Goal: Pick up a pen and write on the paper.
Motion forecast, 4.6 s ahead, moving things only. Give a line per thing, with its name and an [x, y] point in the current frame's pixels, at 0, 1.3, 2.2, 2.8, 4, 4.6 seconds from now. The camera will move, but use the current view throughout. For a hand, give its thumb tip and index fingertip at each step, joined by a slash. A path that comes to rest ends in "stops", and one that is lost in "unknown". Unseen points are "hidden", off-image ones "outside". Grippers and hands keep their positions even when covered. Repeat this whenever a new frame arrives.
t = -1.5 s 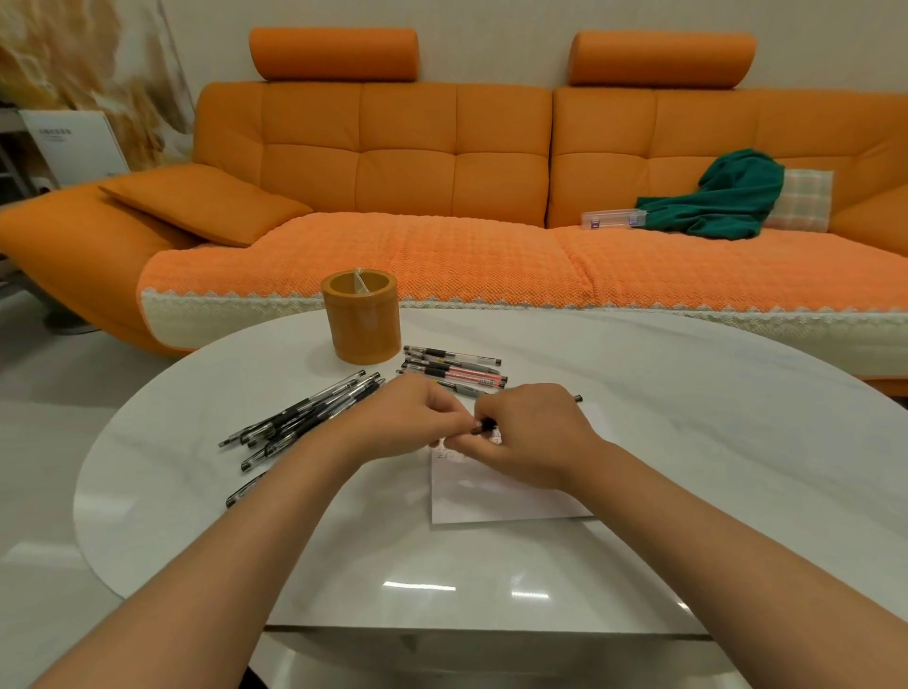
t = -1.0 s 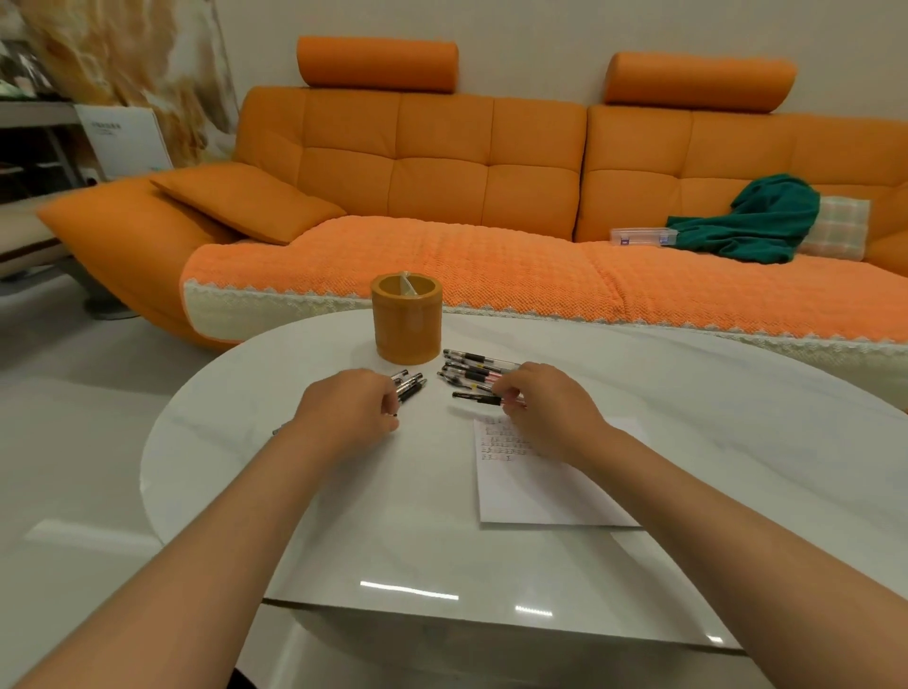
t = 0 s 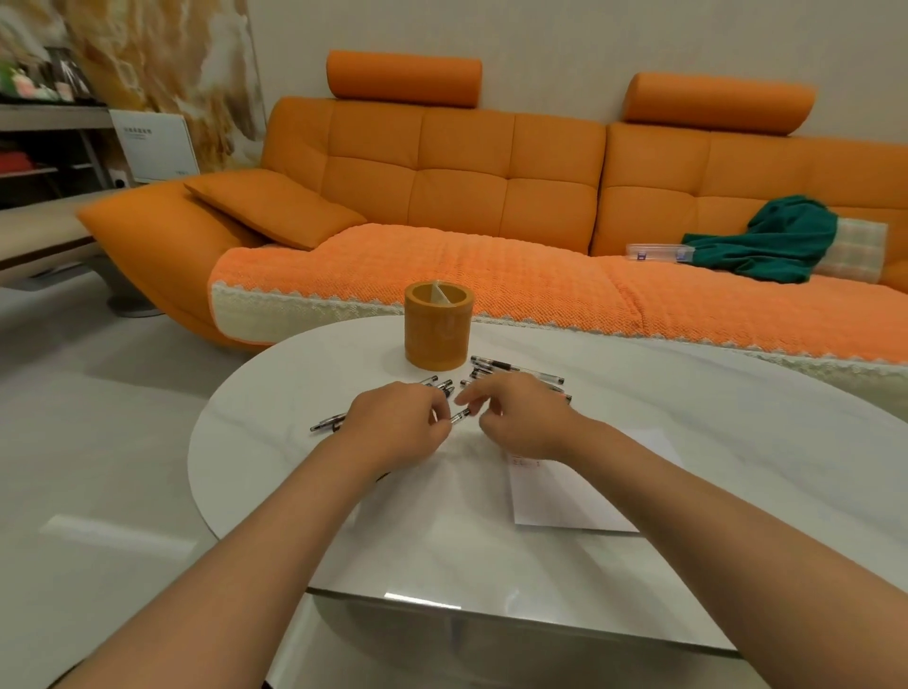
clear gel pen with black grip: [454, 419] [574, 420] [598, 428] [610, 411] [615, 440] [617, 439]
clear pen cap with black clip: hidden [535, 420] [530, 422] [527, 429] stops
left hand: [452, 413]/[452, 416] [541, 424]/[546, 424] [523, 415]/[527, 416] [538, 442]/[528, 420] [542, 452]/[525, 427] [543, 451]/[525, 426]
right hand: [486, 410]/[454, 400] [564, 420]/[549, 416] [557, 419]/[545, 393] [569, 421]/[553, 406] [556, 461]/[569, 459] [556, 461]/[570, 459]

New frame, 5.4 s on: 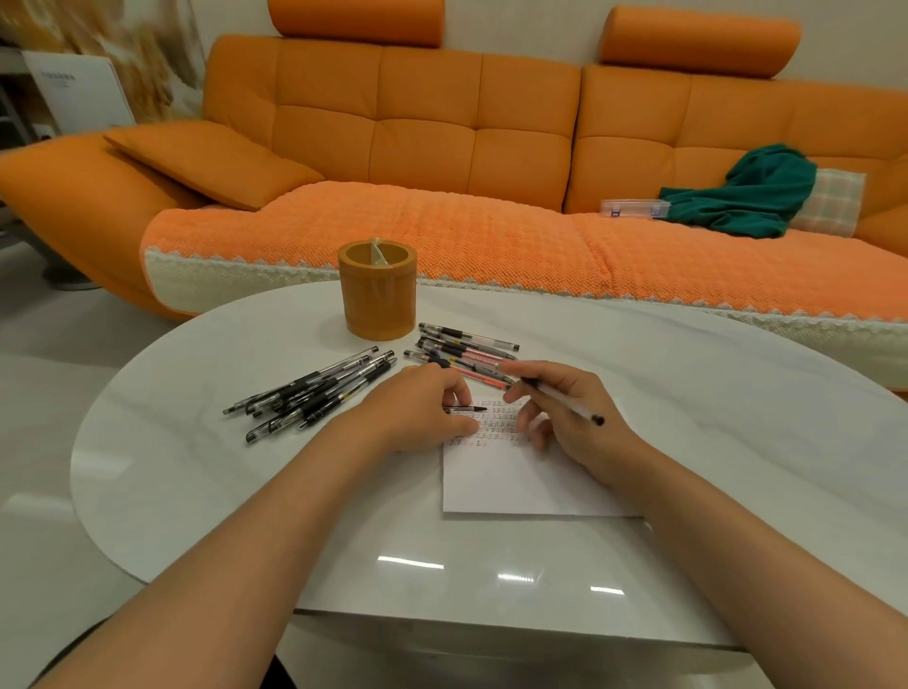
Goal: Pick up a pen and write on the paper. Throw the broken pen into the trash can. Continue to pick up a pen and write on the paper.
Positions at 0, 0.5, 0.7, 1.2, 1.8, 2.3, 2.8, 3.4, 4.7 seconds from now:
clear gel pen with black grip: [556, 396] [537, 391] [533, 398] [547, 409] [593, 421] outside outside outside hidden
clear pen cap with black clip: [467, 409] [476, 404] [481, 400] [508, 416] [700, 419] [898, 422] outside outside hidden
left hand: [480, 421]/[472, 401] [461, 388]/[474, 391] [467, 384]/[478, 385] [503, 413]/[507, 413] [530, 405]/[546, 412] [830, 452]/[822, 408] outside outside [327, 405]/[331, 384]
right hand: [528, 387]/[502, 372] [529, 391]/[511, 380] [524, 391]/[505, 388] [489, 426]/[539, 430] [529, 411]/[553, 409] outside/[883, 419] outside outside [358, 397]/[335, 382]

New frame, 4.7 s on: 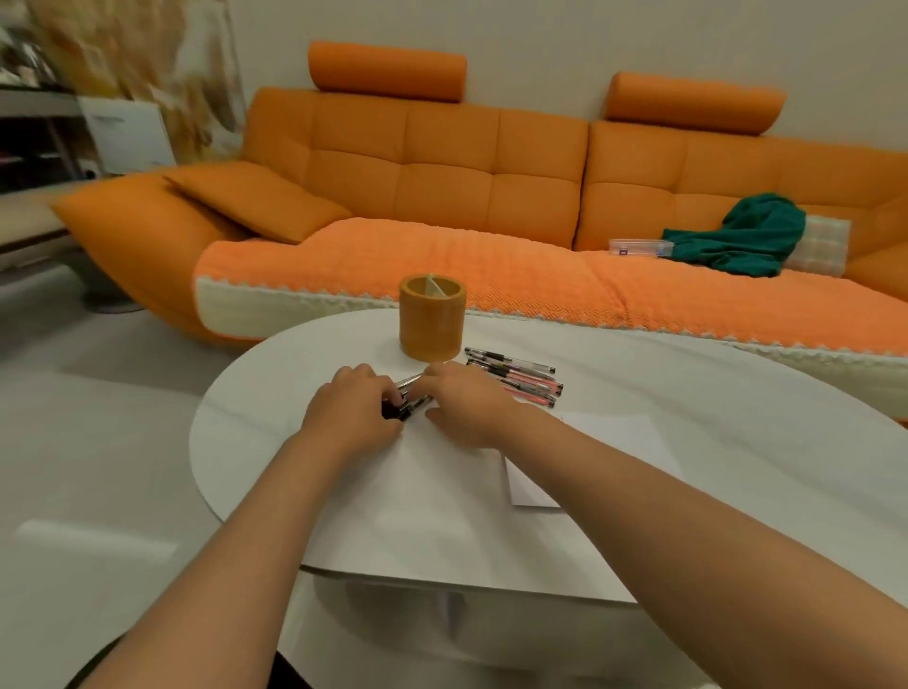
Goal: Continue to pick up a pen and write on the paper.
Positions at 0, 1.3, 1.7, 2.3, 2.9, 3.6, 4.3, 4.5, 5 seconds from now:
black retractable pen: [402, 411] [549, 431] [564, 425] [610, 388] [599, 418] [597, 426] stops
left hand: [402, 414]/[403, 397] [512, 405]/[517, 413] [528, 426]/[527, 418] [528, 435]/[524, 419] [527, 433]/[511, 419] [537, 440]/[517, 414] stops
right hand: [427, 409]/[406, 395] [508, 443]/[568, 439] [524, 433]/[574, 438] [584, 360]/[565, 370] [555, 438]/[556, 435] [545, 444]/[564, 444] stops

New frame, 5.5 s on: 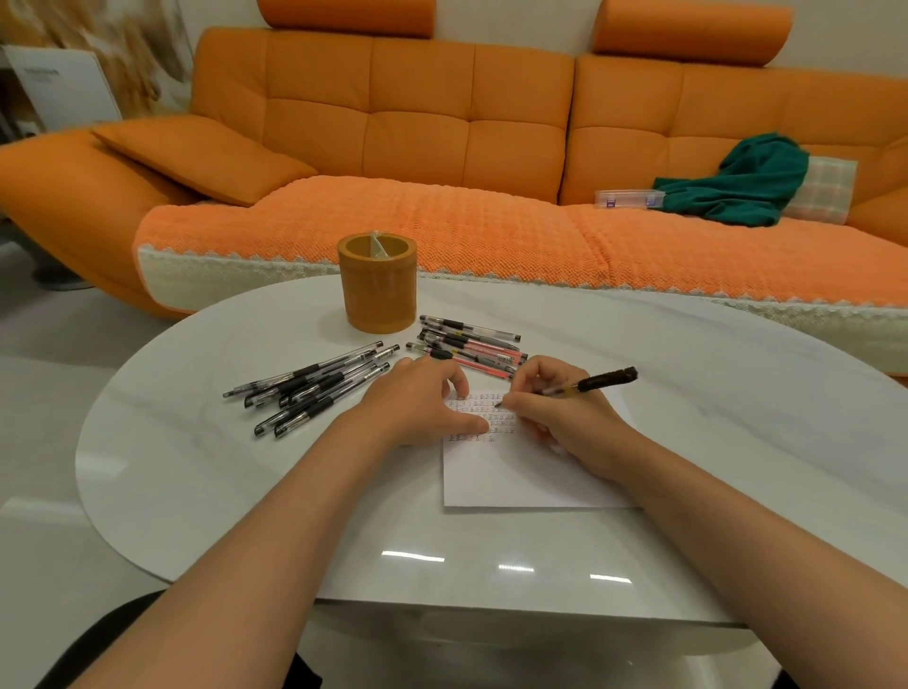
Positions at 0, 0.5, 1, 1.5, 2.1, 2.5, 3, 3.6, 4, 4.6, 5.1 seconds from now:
black retractable pen: [570, 388] [525, 374] [495, 387] [455, 366] [455, 353] [464, 354] [474, 356] stops
clear gel pen with black grip: hidden hidden [356, 380] [369, 383] [386, 374] [442, 376] [483, 386] [508, 388] [517, 396] [537, 396] [539, 397]
clear pen cap with black clip: hidden hidden hidden hidden hidden hidden hidden [481, 388] [483, 395] [481, 384] [458, 391]
left hand: [490, 420]/[470, 391] [481, 416]/[470, 391] [354, 364]/[363, 359] [343, 378]/[364, 375] [369, 368]/[391, 362] [435, 371]/[447, 364] [448, 386]/[458, 385] [492, 388]/[498, 376] [499, 403]/[498, 386] [482, 385]/[486, 382] [475, 396]/[476, 379]
right hand: [503, 401]/[512, 401] [520, 372]/[496, 356] [453, 385]/[504, 403] [469, 367]/[453, 356] [457, 351]/[455, 338] [455, 372]/[438, 363] [519, 374]/[507, 374] [510, 382]/[497, 381] [495, 394]/[497, 395] [490, 389]/[489, 389] [540, 375]/[500, 375]

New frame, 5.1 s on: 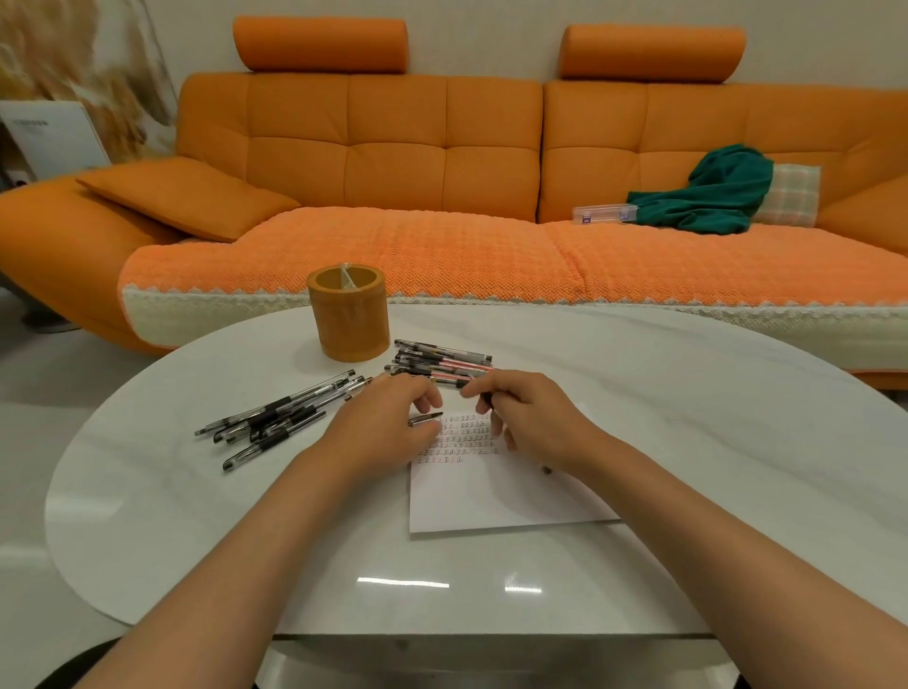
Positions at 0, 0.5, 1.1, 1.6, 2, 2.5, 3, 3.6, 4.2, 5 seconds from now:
clear gel pen with black grip: [504, 418] [516, 418] [525, 427] [533, 426] [526, 435] [529, 432] [527, 435] [526, 434] [506, 403] [481, 405]
left hand: [443, 420]/[443, 403] [453, 439]/[446, 414] [456, 444]/[445, 412] [456, 446]/[444, 412] [456, 446]/[444, 413] [456, 446]/[443, 413] [456, 446]/[444, 412] [456, 445]/[443, 412] [421, 423]/[428, 394] [429, 423]/[433, 407]
right hand: [504, 396]/[465, 398] [482, 436]/[467, 432] [470, 449]/[480, 449] [474, 445]/[486, 446] [468, 457]/[480, 455] [471, 457]/[483, 457] [467, 457]/[483, 457] [471, 457]/[485, 457] [502, 392]/[459, 367] [477, 405]/[455, 401]

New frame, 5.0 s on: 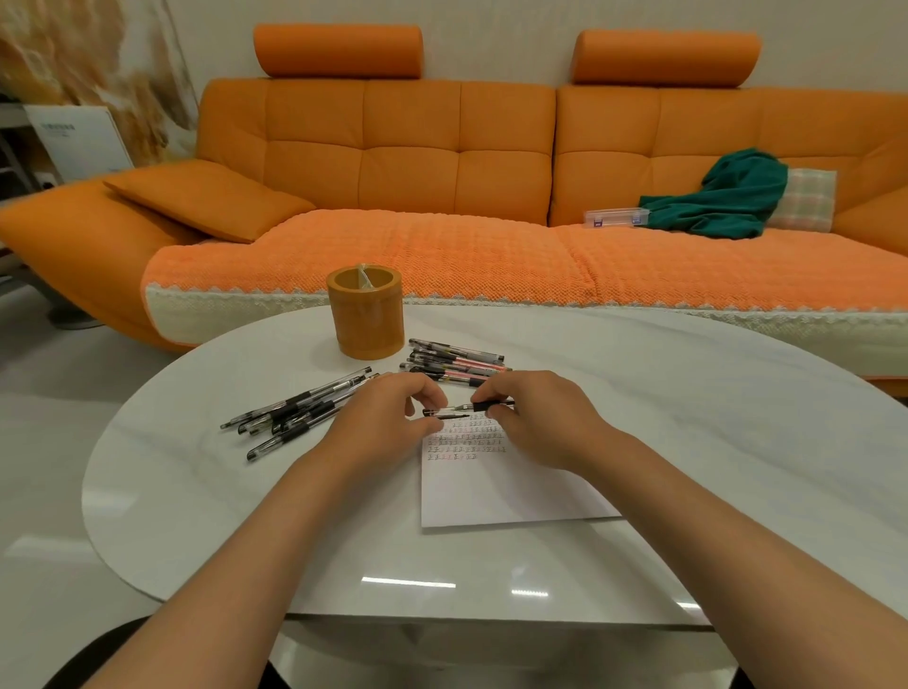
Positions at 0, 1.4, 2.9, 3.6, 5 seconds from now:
clear gel pen with black grip: [492, 403] [455, 391] [436, 383] stops
clear gel pen with black grip: hidden [335, 409] [405, 405] [481, 421] [500, 405]
clear pen cap with black clip: [448, 415] [417, 389] [402, 378] stops
left hand: [443, 419]/[447, 403] [350, 407]/[356, 388] [381, 400]/[396, 397] [457, 425]/[460, 414] [440, 428]/[446, 424]
right hand: [490, 402]/[469, 398] [471, 388]/[452, 384] [442, 401]/[426, 394] [487, 420]/[469, 413] [503, 401]/[473, 405]

